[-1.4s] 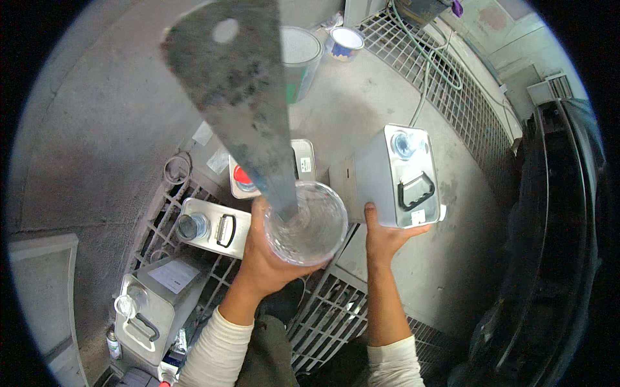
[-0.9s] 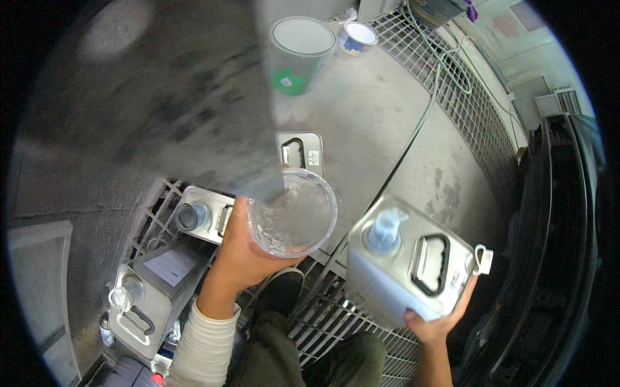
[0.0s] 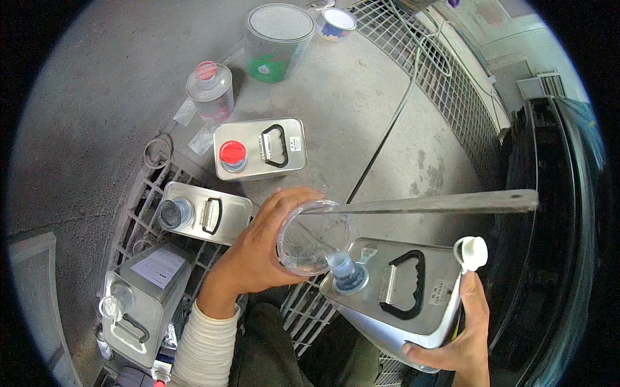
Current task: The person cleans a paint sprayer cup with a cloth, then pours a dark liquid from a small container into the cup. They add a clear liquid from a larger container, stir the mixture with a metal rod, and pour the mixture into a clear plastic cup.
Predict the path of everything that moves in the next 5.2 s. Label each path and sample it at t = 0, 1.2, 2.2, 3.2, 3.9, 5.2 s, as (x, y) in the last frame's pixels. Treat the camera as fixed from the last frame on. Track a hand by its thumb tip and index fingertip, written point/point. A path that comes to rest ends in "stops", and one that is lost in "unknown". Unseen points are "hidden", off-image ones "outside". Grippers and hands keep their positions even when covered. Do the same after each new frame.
clear plastic mixing cup: (314, 238) (324, 255) (333, 256) (326, 12) (279, 69) (248, 231)
flat metal stirring stick: (417, 205) (389, 230) (409, 216) hidden outside (261, 43)
large metal can with blue spout: (392, 300) (385, 311) (395, 318) (376, 109) (346, 82) (346, 82)
white plastic pull-ring cap: (472, 253) (438, 269) (463, 281) (468, 87) (425, 53) (432, 38)
left hand: (309, 272)/(316, 198) (317, 280)/(336, 226) (327, 287)/(341, 221) (404, 21)/outside (325, 153)/(255, 23) (284, 290)/(217, 176)
right hand: (410, 347)/(455, 258) (390, 346)/(433, 278) (402, 357)/(454, 286) (384, 118)/(453, 94) (381, 84)/(419, 59) (436, 52)/(437, 53)

